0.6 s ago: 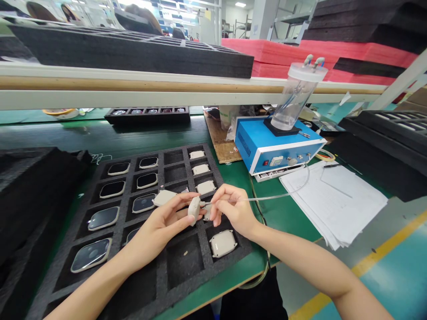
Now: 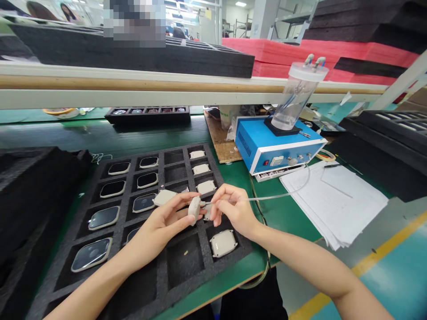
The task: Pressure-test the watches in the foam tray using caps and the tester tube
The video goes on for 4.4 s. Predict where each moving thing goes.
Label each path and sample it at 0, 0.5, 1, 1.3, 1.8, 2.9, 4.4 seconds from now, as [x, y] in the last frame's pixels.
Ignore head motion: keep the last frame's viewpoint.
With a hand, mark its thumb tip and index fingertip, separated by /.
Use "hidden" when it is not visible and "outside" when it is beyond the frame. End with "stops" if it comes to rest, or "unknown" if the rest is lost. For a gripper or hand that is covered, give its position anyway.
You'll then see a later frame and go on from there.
white-capped watch: [194, 208] [175, 218] [180, 249] [183, 269] stops
white-capped watch: [165, 197] [165, 197] [165, 197] [165, 197] [169, 198] [168, 177] [174, 188]
clear tester tube: [284, 195] [270, 201] [265, 200] [279, 199] [291, 196] hidden [291, 223]
left hand: [194, 214]/[199, 197] [180, 216]/[186, 221] [189, 255]/[199, 253] [185, 261]/[192, 261] [166, 190]/[162, 188] [164, 178]/[165, 175] [183, 189]/[183, 185]
right hand: [214, 205]/[213, 204] [219, 198]/[221, 200] [218, 190]/[218, 197] [214, 192]/[218, 197] [214, 201]/[214, 202] [185, 198]/[185, 196] [182, 183]/[175, 186]

